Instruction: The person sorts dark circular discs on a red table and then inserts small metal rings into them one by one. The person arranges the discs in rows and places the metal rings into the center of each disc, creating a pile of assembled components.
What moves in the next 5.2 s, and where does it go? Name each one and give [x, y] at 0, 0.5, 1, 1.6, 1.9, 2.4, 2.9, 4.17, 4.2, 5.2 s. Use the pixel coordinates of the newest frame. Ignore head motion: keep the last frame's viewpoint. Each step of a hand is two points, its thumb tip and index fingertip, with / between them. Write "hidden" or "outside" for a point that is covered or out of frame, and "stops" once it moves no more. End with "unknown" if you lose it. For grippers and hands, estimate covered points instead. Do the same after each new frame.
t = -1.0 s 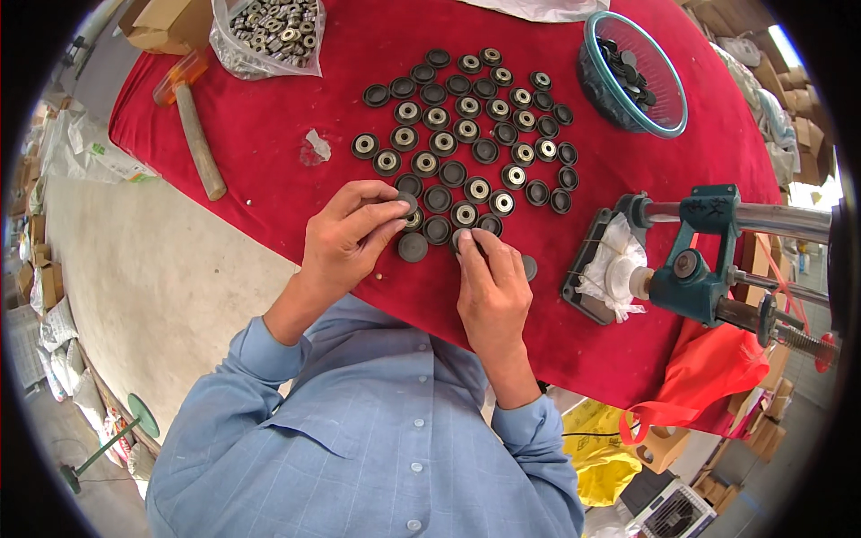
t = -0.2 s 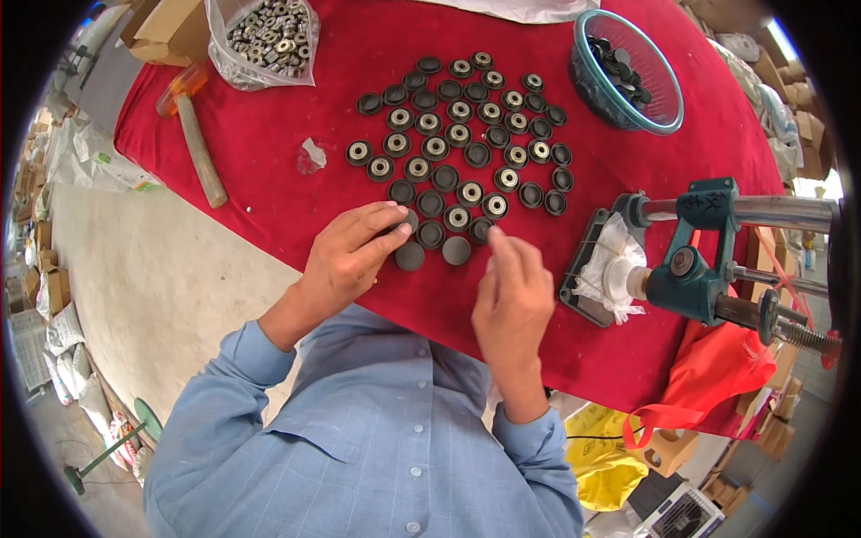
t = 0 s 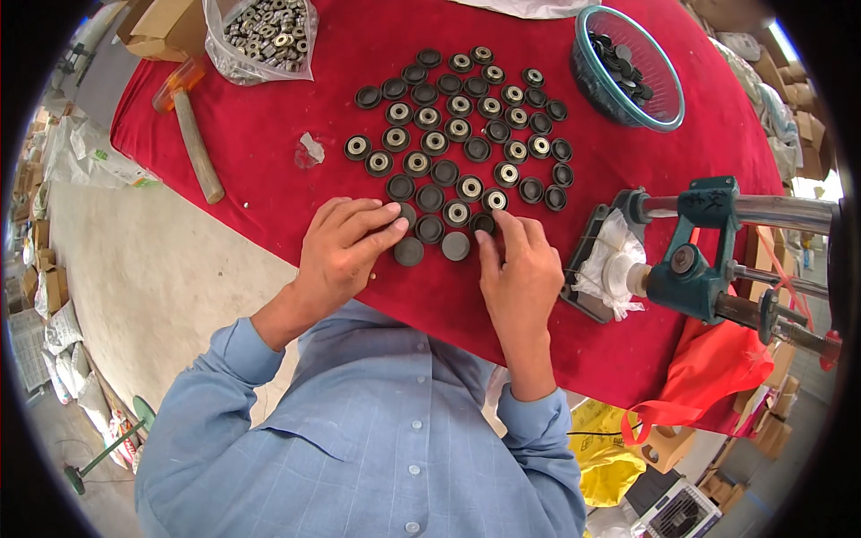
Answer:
dark round disc cap: [482, 225] [516, 218] [497, 198] [495, 200] [494, 199] [494, 206] [491, 208] stops
dark round disc cap: [400, 187] [400, 187] [399, 187] [356, 169] [336, 148] [359, 138] [358, 142] stops
dark round disc cap: [530, 190] [530, 190] [530, 190] [530, 190] [530, 190] [530, 190] [530, 190] [490, 179] [484, 176] [466, 187]
left hand: [380, 241]/[399, 225] [381, 221]/[398, 205] [396, 199]/[402, 176] [363, 182]/[359, 157] [336, 159]/[335, 137] [354, 155]/[359, 137] [352, 159]/[358, 142] [353, 169]/[359, 150] [354, 169]/[360, 151] [429, 212]/[423, 186]
right hand: [488, 237]/[498, 214] [506, 220]/[514, 206] [500, 203]/[504, 189] [497, 244]/[498, 204] [499, 244]/[499, 203] [504, 248]/[499, 207] [482, 241]/[491, 213] [489, 188]/[495, 175] [486, 187]/[490, 175] [459, 217]/[463, 203]

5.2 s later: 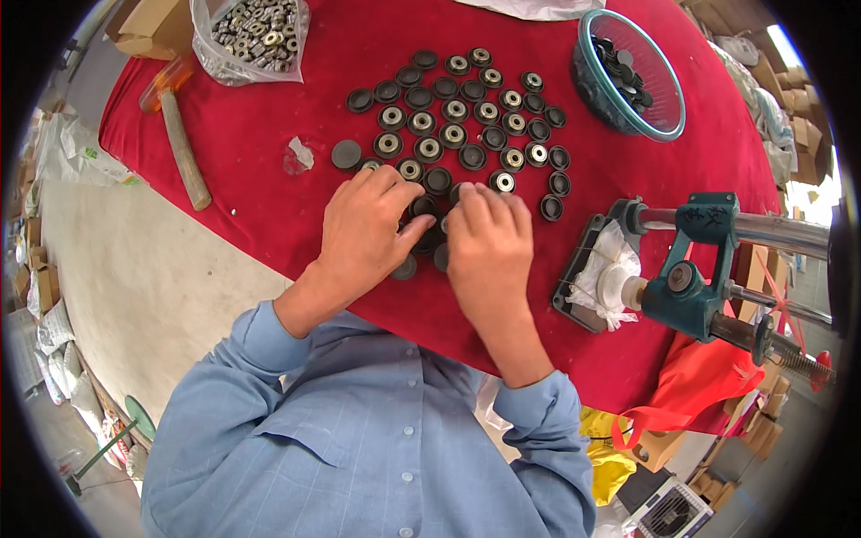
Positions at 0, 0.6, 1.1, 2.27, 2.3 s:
dark round disc cap: [422, 210] [365, 161] [373, 166] [365, 174] [363, 175]
dark round disc cap: [550, 207] [549, 206] [539, 196] [505, 178] [505, 179]
left hand: [421, 220]/[415, 193] [364, 165]/[372, 141] [370, 184]/[380, 168] [379, 191]/[386, 174] [386, 190]/[393, 171]
right hand: [452, 226]/[457, 212] [549, 216]/[567, 201] [534, 206]/[554, 197] [510, 207]/[503, 180] [510, 212]/[503, 182]

